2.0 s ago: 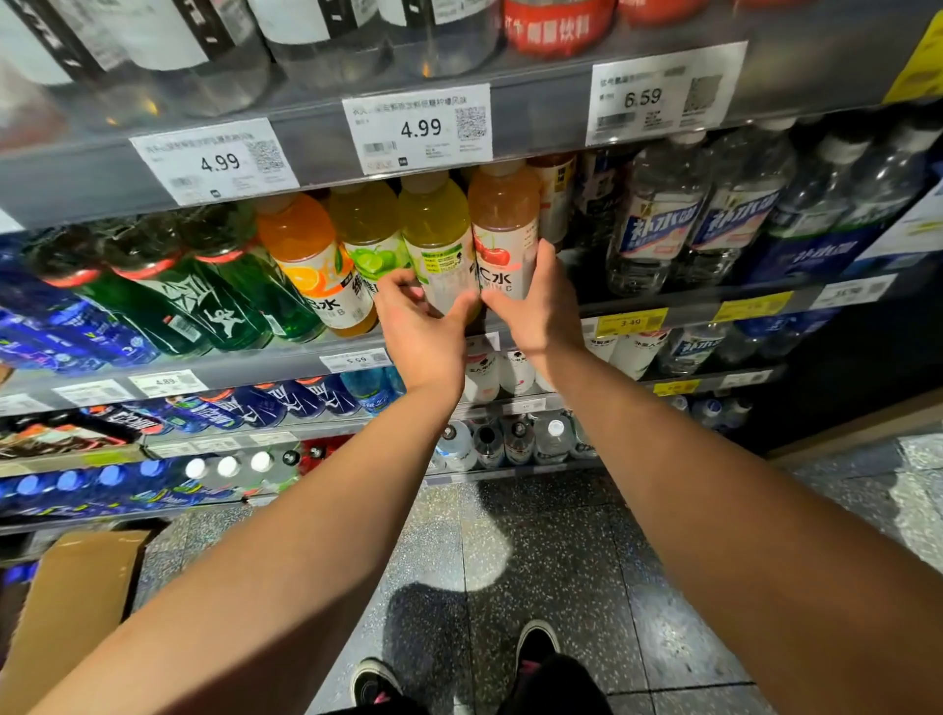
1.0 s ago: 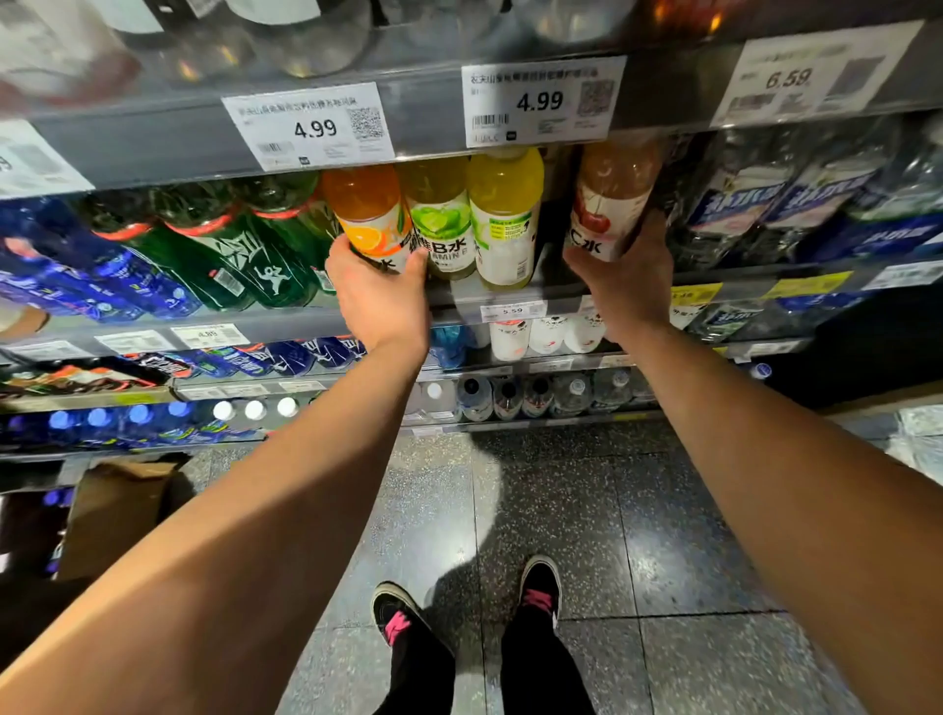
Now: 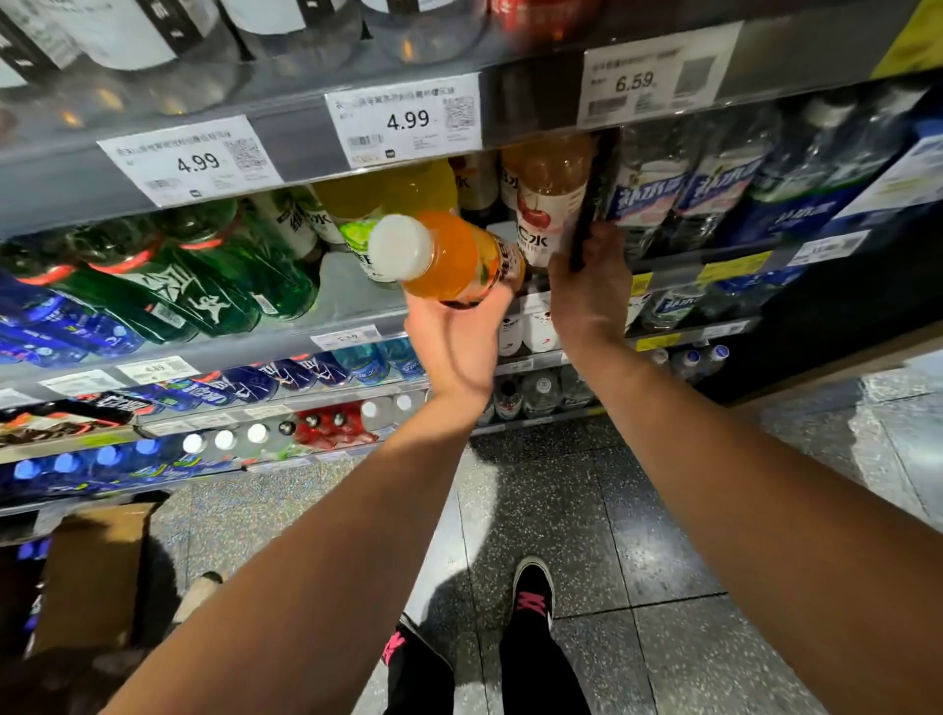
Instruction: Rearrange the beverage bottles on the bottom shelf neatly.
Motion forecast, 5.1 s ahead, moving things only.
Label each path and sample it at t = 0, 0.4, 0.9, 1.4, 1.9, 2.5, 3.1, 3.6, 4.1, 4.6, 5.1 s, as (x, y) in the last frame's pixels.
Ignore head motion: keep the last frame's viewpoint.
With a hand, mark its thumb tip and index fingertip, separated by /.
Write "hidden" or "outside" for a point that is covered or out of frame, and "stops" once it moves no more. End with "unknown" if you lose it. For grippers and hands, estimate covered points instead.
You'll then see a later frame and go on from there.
orange drink bottle with orange-slice label: (454, 259) (500, 211) (502, 208) (487, 208) (489, 209) (494, 206) (494, 212) stops
yellow drink bottle with lime label: (358, 229) (358, 229) (358, 229) (343, 229) (293, 243) (299, 253) stops
yellow drink bottle with lime label: (424, 192) (424, 192) (424, 192) (424, 192) (424, 192) (428, 208) (390, 226) (382, 230) (390, 204) (401, 215) (399, 234)
left hand: (504, 280)/(468, 272) (512, 249)/(483, 227) (386, 265)/(338, 248) (393, 253)/(346, 245) (351, 262)/(288, 266) (473, 240)/(413, 228) (431, 254)/(365, 244) (408, 263)/(349, 266) (430, 227)/(392, 231) (434, 253)/(376, 235) (389, 231)/(394, 266)
right hand: (561, 247)/(582, 234) (500, 259)/(528, 214) (461, 229)/(518, 207) (438, 210)/(521, 188) (455, 238)/(539, 224) (499, 273)/(526, 242) (498, 272)/(524, 243) (502, 256)/(510, 248) (481, 280)/(482, 277) (501, 293)/(503, 286) (482, 282)/(482, 280)

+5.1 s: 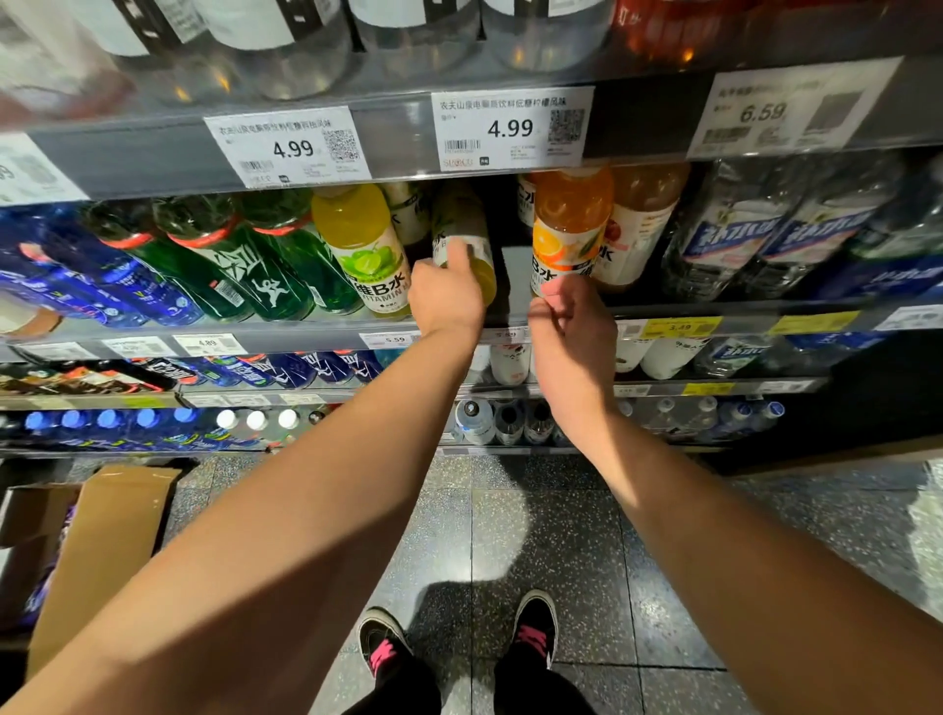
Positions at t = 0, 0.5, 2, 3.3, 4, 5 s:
orange drink bottle with orange-slice label: (567, 229) (567, 229) (567, 229) (506, 231) (494, 230) (491, 232)
yellow drink bottle with lime label: (463, 243) (460, 268) (432, 247) stops
peach drink bottle with red fruit label: (637, 227) (637, 227) (637, 227) (592, 229) (579, 237) (579, 237)
left hand: (453, 238)/(451, 274) (479, 272)/(466, 292) (458, 294)/(427, 290) (537, 275)/(471, 262) (527, 284)/(471, 280) (527, 284)/(470, 280)
right hand: (542, 303)/(542, 301) (469, 272)/(484, 269) (470, 295)/(467, 249) (548, 285)/(583, 256) (604, 239)/(609, 243) (601, 232)/(618, 215)

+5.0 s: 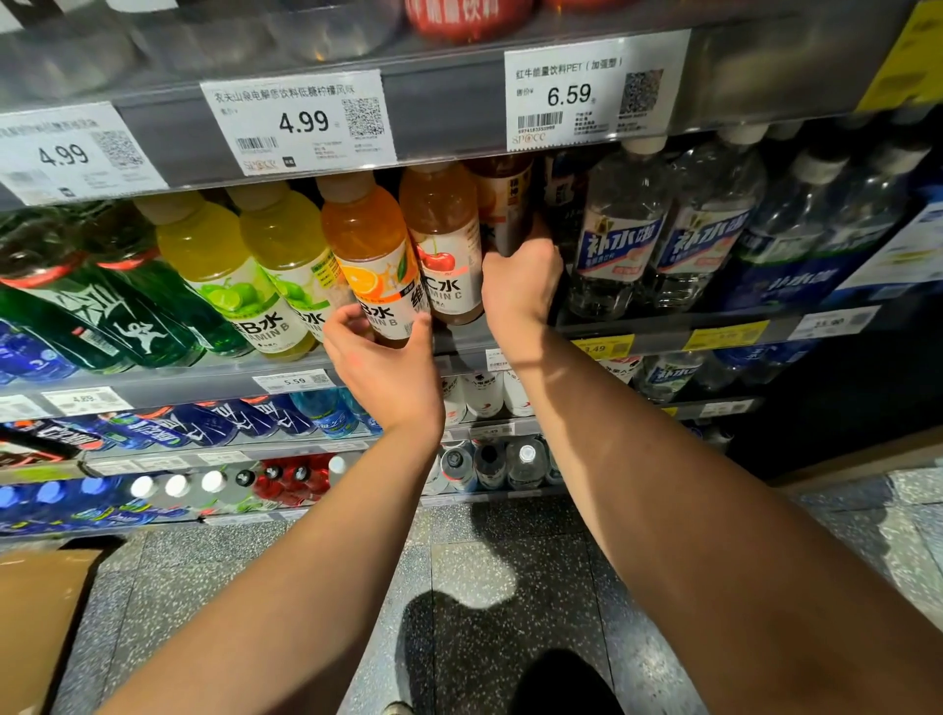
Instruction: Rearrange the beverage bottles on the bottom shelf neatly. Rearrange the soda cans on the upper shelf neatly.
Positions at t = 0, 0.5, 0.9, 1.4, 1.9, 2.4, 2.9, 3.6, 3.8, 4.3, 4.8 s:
orange drink bottle with orange-slice label: (376, 258) (376, 259) (378, 265) (379, 266) (380, 269) (388, 289) stops
amber drink bottle with orange and white label: (502, 202) (502, 202) (511, 213) (526, 238) (527, 248) (526, 259) (526, 259) hidden hidden hidden hidden
left hand: (425, 311)/(364, 310) (423, 312)/(365, 311) (425, 321)/(367, 316) (438, 315)/(367, 312) (424, 320)/(366, 313) (412, 361)/(365, 331) (48, 354)/(10, 283) unknown
right hand: (501, 255)/(519, 238) (494, 243)/(509, 228) (493, 248)/(526, 237) (492, 281)/(543, 267) (497, 301)/(558, 265) (510, 348)/(540, 324) (215, 363)/(263, 346) unknown

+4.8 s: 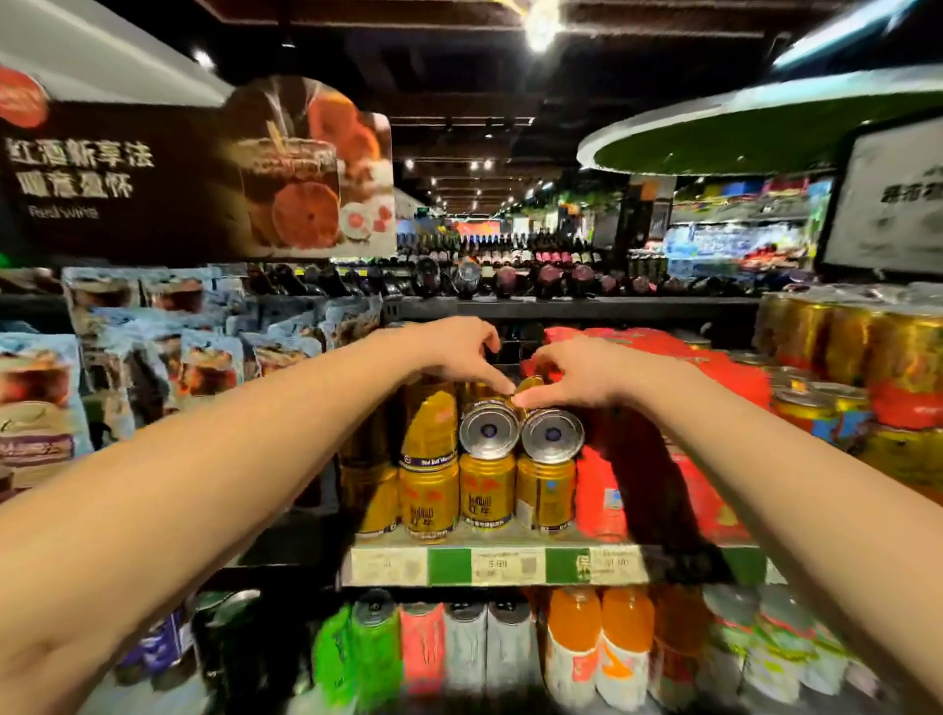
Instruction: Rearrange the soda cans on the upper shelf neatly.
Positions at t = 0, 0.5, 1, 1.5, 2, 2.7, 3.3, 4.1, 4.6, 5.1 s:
gold Red Bull can: (488, 420) (487, 420) (493, 392) (488, 400) (490, 411) stops
gold Red Bull can: (550, 426) (551, 422) (555, 409) (545, 403) (546, 413) stops
left hand: (513, 388)/(494, 347) (520, 397)/(480, 401) (512, 405)/(490, 388) (500, 407)/(502, 345) (502, 426)/(506, 364) (505, 435)/(503, 366) (530, 495)/(506, 434) (389, 655)/(329, 641) (379, 648)/(317, 634) (387, 665)/(354, 653)
right hand: (513, 403)/(540, 374) (512, 410)/(532, 374) (526, 408)/(547, 369) (533, 411)/(517, 355) (533, 420)/(518, 363) (533, 427)/(520, 362) (545, 502)/(557, 441) (502, 667)/(514, 651) (490, 655)/(525, 635) (490, 660)/(533, 633)

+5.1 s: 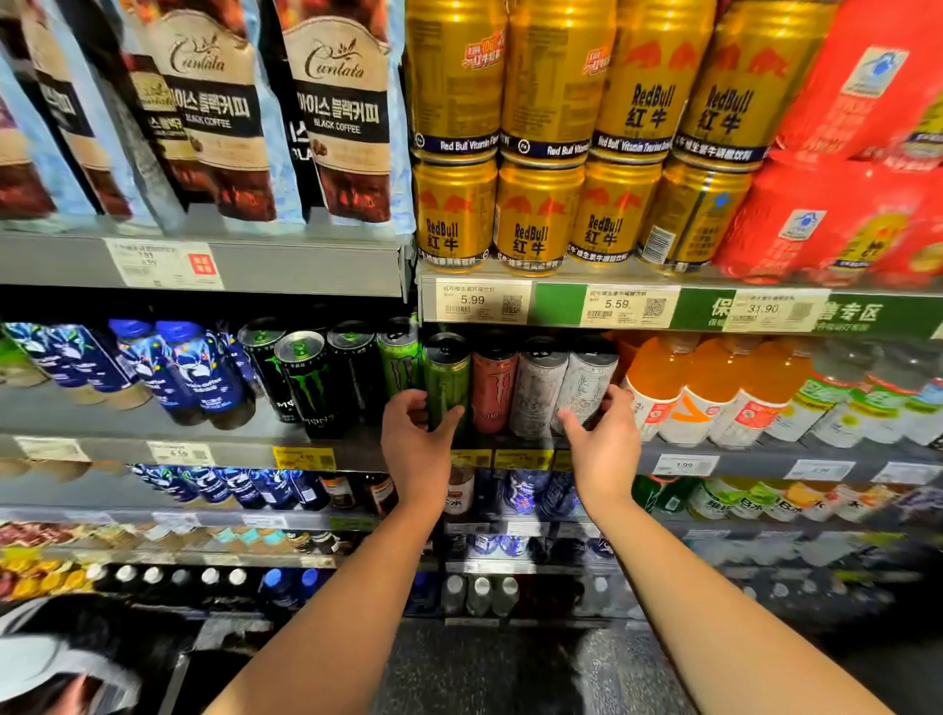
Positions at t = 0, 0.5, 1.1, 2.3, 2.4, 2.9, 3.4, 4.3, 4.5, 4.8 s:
orange drink bottle with V label: (762, 395) (762, 395) (765, 389) (738, 386) stops
electrolyte bottle with green label: (813, 395) (813, 395) (813, 395) (813, 395) (813, 395) (806, 387) (802, 387) (789, 387) stops
electrolyte bottle with green label: (866, 398) (866, 398) (866, 398) (866, 398) (866, 398) (868, 392) (857, 388) (837, 388) stops
electrolyte bottle with blue label: (921, 400) (921, 400) (921, 400) (921, 400) (921, 400) (921, 400) (921, 400) (907, 391) (899, 392) (895, 392)
electrolyte bottle with blue label: outside outside outside outside outside outside outside outside (942, 391) (938, 392)
left hand: (460, 406)/(424, 395) (448, 412)/(427, 403) (657, 448)/(641, 413) (746, 443)/(725, 428) (764, 446)/(741, 426) (828, 422)/(773, 394) (829, 421)/(774, 397) (931, 421)/(869, 389) (920, 425)/(871, 402) (911, 423)/(867, 405)
right hand: (563, 407)/(606, 386) (567, 416)/(603, 395) (711, 425)/(734, 418) (799, 449)/(815, 434) (823, 449)/(841, 432) (852, 437)/(864, 403) (861, 453)/(850, 401) outside outside outside

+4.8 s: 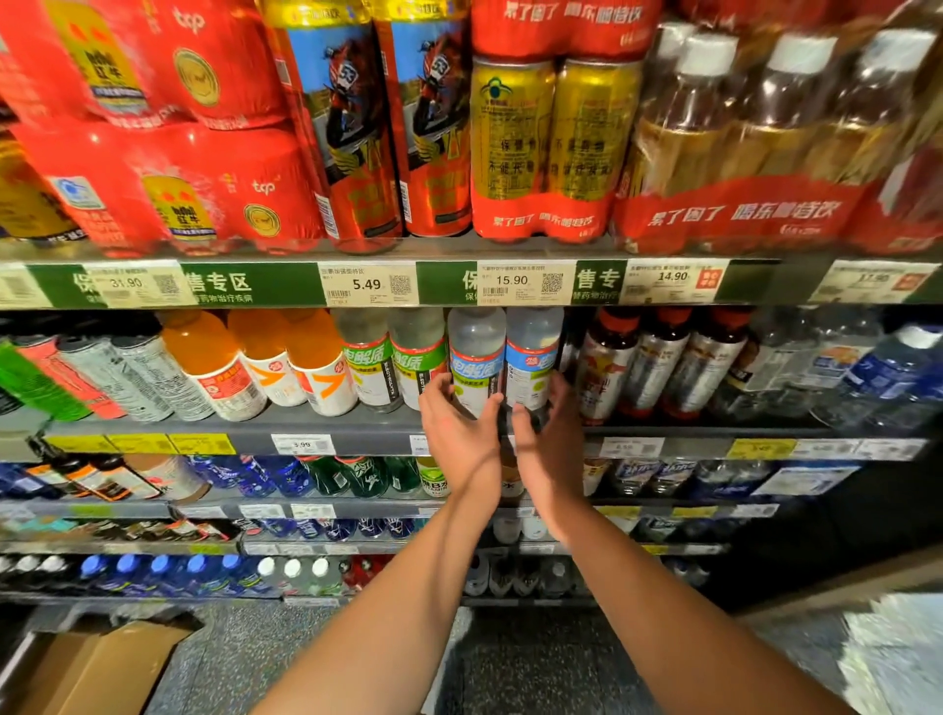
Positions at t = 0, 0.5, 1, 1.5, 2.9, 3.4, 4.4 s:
silver Red Bull bottle with red cap: (606, 366) (606, 366) (599, 360) (592, 360) (574, 366) stops
silver Red Bull bottle with red cap: (704, 364) (704, 364) (700, 362) (684, 360) (668, 366) stops
left hand: (501, 394)/(457, 377) (579, 424)/(565, 407) (614, 395)/(581, 368) (605, 392)/(581, 379) (884, 416)/(839, 395) (862, 407)/(852, 392) (655, 517)/(628, 495)
right hand: (515, 404)/(545, 371) (630, 432)/(651, 412) (688, 400)/(710, 370) (680, 413)/(701, 379) (917, 414)/outside (910, 406)/outside (683, 519)/(683, 513)

